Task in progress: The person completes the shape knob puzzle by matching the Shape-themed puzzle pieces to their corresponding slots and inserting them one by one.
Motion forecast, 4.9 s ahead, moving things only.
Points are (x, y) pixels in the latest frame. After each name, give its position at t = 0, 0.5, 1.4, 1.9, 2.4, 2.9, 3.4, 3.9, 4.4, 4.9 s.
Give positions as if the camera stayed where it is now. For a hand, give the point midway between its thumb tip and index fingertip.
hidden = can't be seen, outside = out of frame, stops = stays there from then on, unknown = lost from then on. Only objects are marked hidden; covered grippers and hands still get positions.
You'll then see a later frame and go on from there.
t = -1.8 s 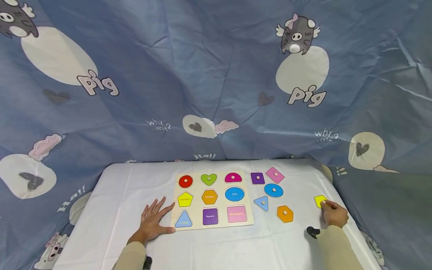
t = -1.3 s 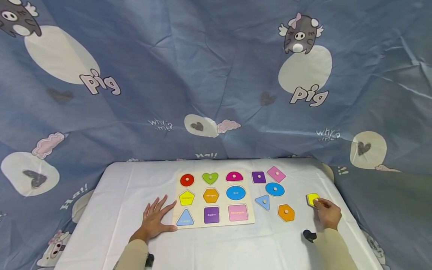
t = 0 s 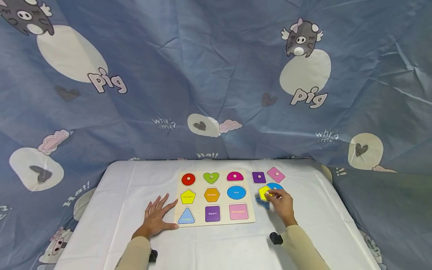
yellow pentagon puzzle piece: (265, 194) (247, 193) (220, 192) (207, 193) (194, 195) (189, 197) stops
right hand: (262, 194) (244, 193) (217, 192) (204, 193) (190, 195) (184, 197) (183, 197) (182, 197) (188, 198) (207, 195)

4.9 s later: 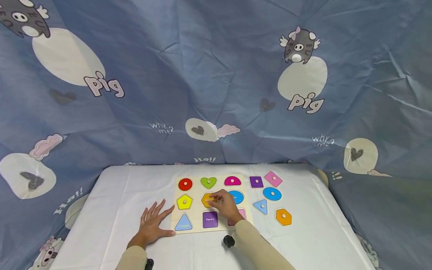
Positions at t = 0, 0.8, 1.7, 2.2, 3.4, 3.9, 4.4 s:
orange hexagon puzzle piece: (283, 217) (283, 217) (283, 217) (283, 217) (280, 215) (264, 206) (240, 198)
right hand: (205, 200) (244, 194) (278, 212) (280, 217) (277, 214) (260, 205) (235, 197)

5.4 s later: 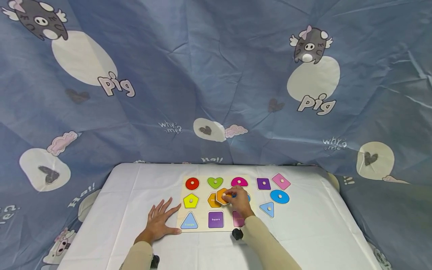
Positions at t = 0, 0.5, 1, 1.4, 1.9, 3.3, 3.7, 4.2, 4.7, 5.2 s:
orange hexagon puzzle piece: (223, 196) (218, 197) (216, 198) stops
right hand: (219, 196) (214, 196) (212, 197) (211, 198) (210, 198) (211, 199) (213, 200) (221, 198) (239, 195) (261, 193)

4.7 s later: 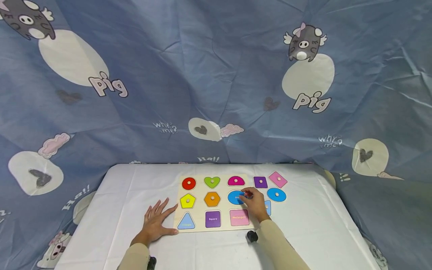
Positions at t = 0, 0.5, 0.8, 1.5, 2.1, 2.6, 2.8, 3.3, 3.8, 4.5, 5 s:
blue oval puzzle piece: (277, 195) (277, 195) (277, 195) (277, 194) (276, 194) (272, 193) (269, 192) (255, 192) (245, 194) (237, 196) (236, 197)
right hand: (236, 194) (258, 191) (269, 192) (273, 195) (273, 194) (269, 193) (265, 192) (251, 191) (241, 193) (233, 196) (231, 196)

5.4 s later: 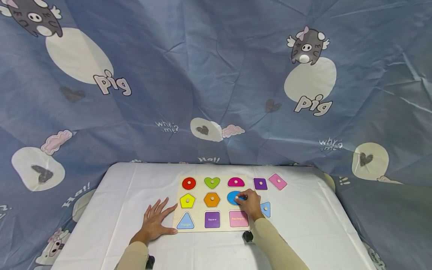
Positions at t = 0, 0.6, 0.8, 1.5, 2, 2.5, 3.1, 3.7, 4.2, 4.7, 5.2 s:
light blue triangle puzzle piece: (265, 208) (265, 208) (265, 208) (265, 208) (265, 209) (264, 208) (263, 207) (252, 206) (232, 206) (216, 210) (199, 213)
right hand: (232, 198) (238, 197) (245, 196) (260, 205) (260, 208) (261, 209) (260, 207) (248, 206) (228, 207) (212, 210) (194, 213)

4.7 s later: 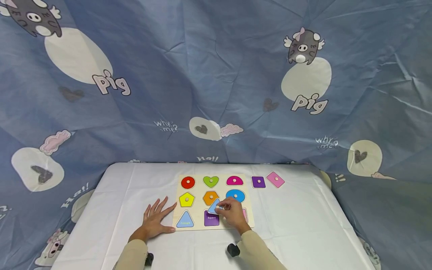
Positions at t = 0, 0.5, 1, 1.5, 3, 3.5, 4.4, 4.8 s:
light blue triangle puzzle piece: (215, 208) (198, 211) (187, 215) (184, 219) stops
right hand: (211, 208) (193, 211) (183, 215) (179, 217) (179, 220) (182, 219) (224, 196) (244, 187)

